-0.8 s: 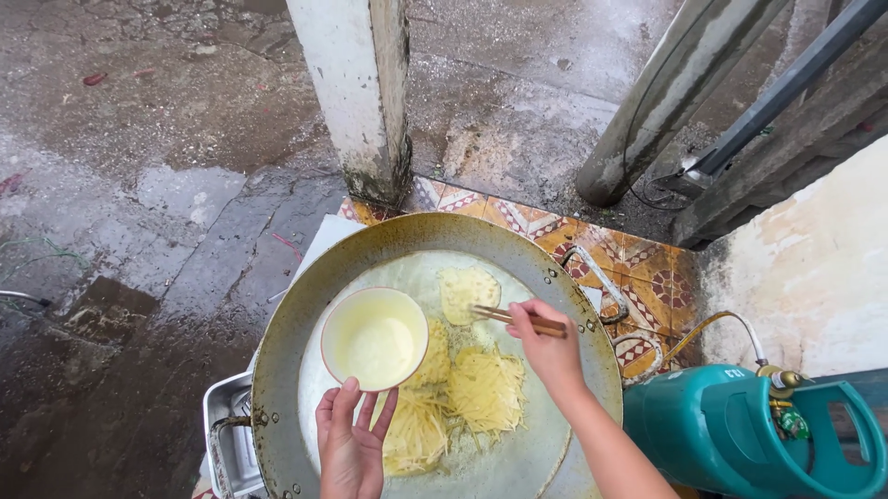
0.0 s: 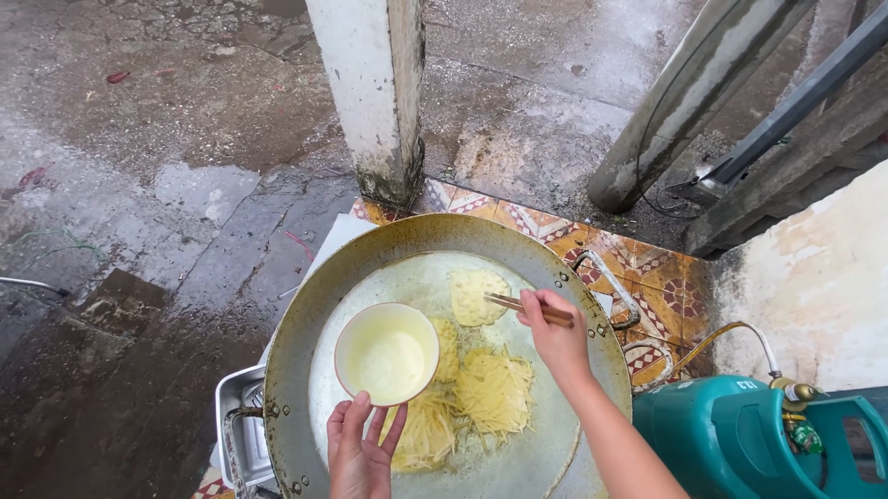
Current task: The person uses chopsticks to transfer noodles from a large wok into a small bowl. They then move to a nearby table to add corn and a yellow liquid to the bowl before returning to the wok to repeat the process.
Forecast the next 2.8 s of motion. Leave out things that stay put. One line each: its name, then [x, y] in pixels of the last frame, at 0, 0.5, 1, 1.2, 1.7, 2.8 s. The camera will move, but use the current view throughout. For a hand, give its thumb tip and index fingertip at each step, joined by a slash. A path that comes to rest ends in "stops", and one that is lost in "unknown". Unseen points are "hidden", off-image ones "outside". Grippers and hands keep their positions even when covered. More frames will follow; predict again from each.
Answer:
small white bowl: [387, 353] [386, 363] [390, 366] [390, 369] [382, 370] [346, 387]
pair of wooden chopsticks: [529, 308] [495, 269] [506, 261] [516, 262] [533, 293] [536, 301]
left hand: [363, 398]/[351, 405] [358, 407]/[347, 411] [364, 409]/[350, 415] [363, 411]/[350, 416] [355, 413]/[342, 418] [316, 434]/[309, 441]
right hand: [524, 295]/[520, 312] [492, 251]/[487, 265] [503, 239]/[498, 261] [512, 242]/[506, 263] [528, 272]/[522, 295] [532, 282]/[529, 304]

